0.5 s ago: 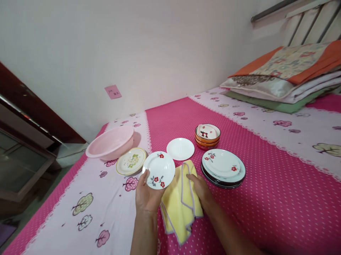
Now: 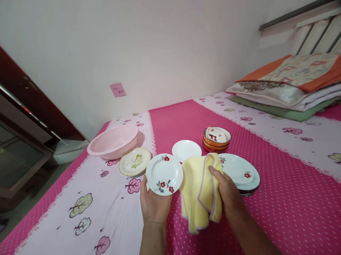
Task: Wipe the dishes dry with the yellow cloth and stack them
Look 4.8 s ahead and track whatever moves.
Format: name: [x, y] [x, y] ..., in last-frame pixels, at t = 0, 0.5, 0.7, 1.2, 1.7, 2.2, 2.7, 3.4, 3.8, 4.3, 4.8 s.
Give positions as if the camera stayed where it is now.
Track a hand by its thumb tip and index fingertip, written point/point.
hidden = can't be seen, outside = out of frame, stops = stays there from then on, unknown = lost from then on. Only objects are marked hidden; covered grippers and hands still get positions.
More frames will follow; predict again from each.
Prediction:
yellow cloth: [200, 190] [182, 181] [181, 185] [176, 185] [167, 190] [177, 186] [164, 193] [175, 189] [162, 196] [181, 176] [167, 202]
small white plate with red flowers: [164, 174] [162, 183] [164, 185] [168, 185] [172, 183] [170, 186] [175, 183] [170, 187] [175, 183] [180, 191] [172, 185]
left hand: [147, 172]/[154, 163] [147, 179]/[156, 168] [151, 178]/[160, 168] [152, 180]/[161, 170] [160, 182]/[165, 175] [152, 182]/[162, 171] [159, 184]/[166, 177] [152, 182]/[162, 172] [158, 185]/[166, 193] [164, 181]/[172, 171] [155, 184]/[163, 176]
right hand: [208, 165]/[204, 162] [177, 169]/[178, 160] [176, 170]/[176, 164] [182, 185]/[175, 180] [176, 192]/[168, 189] [186, 188]/[180, 185] [175, 196]/[167, 193] [187, 193]/[180, 188] [172, 202]/[167, 197] [191, 180]/[185, 174] [180, 204]/[173, 202]

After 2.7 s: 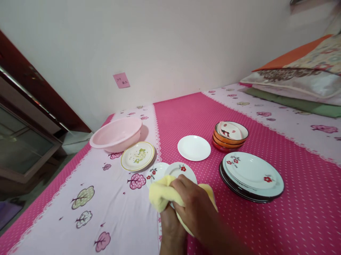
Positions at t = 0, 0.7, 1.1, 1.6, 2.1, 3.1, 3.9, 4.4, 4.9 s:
yellow cloth: [167, 194] [180, 190] [165, 198] [188, 176] [171, 205] [213, 180] [202, 204] [203, 200] [213, 219]
small white plate with red flowers: [180, 183] [174, 187] [180, 183] [186, 192] [176, 185] [183, 191] [190, 205] [194, 208] [196, 217]
left hand: [163, 183]/[170, 176] [155, 181]/[166, 170] [161, 184]/[170, 194] [168, 180]/[177, 170] [158, 183]/[167, 174] [162, 178]/[170, 169] [174, 179]/[186, 176] [179, 184]/[184, 180] [194, 192]/[199, 200]
right hand: [180, 198]/[172, 195] [194, 195]/[186, 189] [176, 205]/[171, 199] [199, 182]/[192, 174] [186, 208]/[178, 205] [212, 159]/[209, 158] [199, 175]/[194, 172] [198, 170]/[191, 167] [192, 191]/[194, 188]

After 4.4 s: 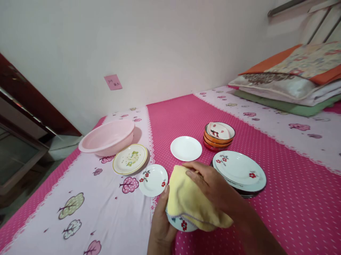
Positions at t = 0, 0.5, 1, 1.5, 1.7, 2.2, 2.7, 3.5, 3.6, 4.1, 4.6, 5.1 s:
yellow cloth: [193, 200] [203, 217] [192, 217] [184, 208] [199, 212] [186, 210] [198, 213] [194, 207] [198, 210] [181, 204] [196, 193] [197, 198]
small white plate with red flowers: [184, 208] [186, 217] [175, 208] [169, 187] [176, 199] [168, 193] [177, 202] [176, 197] [177, 200] [166, 190] [176, 183] [176, 188]
left hand: [170, 185]/[176, 181] [184, 192]/[190, 200] [165, 182]/[174, 187] unknown
right hand: [188, 170]/[182, 168] [183, 191]/[186, 188] [175, 186]/[180, 188] [174, 177]/[173, 180] [181, 188]/[181, 190] [173, 185]/[171, 186] [182, 190]/[178, 189] [179, 184]/[174, 181] [181, 187]/[176, 185] [169, 178]/[165, 175] [185, 172]/[182, 170] [185, 176]/[181, 172]

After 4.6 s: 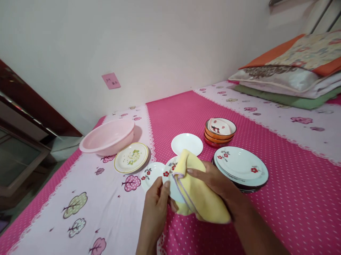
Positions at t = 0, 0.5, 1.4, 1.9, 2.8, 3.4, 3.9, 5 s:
yellow cloth: [198, 190] [199, 194] [202, 201] [200, 196] [196, 188] [200, 199] [195, 195] [196, 201]
small white plate with red flowers: [178, 181] [178, 185] [181, 200] [175, 183] [164, 173] [163, 173] [127, 206] hidden
left hand: [171, 179]/[171, 191] [170, 179]/[172, 187] [170, 179]/[175, 177] [163, 177]/[163, 180] [154, 176]/[150, 171] [155, 179]/[147, 173] [124, 219]/[119, 213] unknown
right hand: [186, 169]/[183, 167] [186, 173]/[182, 169] [186, 184]/[182, 180] [190, 177]/[184, 173] [190, 165]/[190, 154] [193, 167]/[189, 168] [201, 177]/[197, 177] [205, 184]/[201, 187]

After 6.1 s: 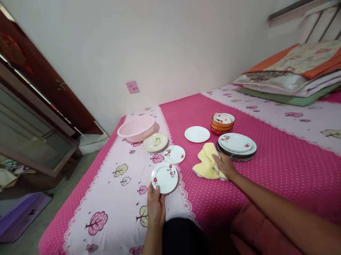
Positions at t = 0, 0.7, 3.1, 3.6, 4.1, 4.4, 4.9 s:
yellow cloth: [208, 163] [207, 163] hidden hidden [199, 164] stops
small white plate with red flowers: [165, 178] [166, 178] hidden [234, 139] stops
left hand: [157, 184]/[153, 179] [161, 184]/[160, 179] unknown

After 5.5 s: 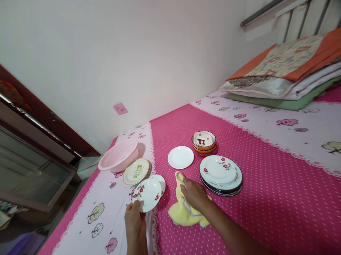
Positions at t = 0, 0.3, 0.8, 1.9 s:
yellow cloth: [184, 205] [185, 205] [184, 197] [169, 197]
small white plate with red flowers: [147, 195] [157, 198] [159, 180] [166, 202]
left hand: [141, 198]/[137, 203] [153, 200]/[152, 190] [153, 183]/[152, 175] [161, 191]/[163, 183]
right hand: [183, 185]/[182, 182] [183, 184]/[183, 184] [185, 171]/[186, 176] [167, 192]/[163, 184]

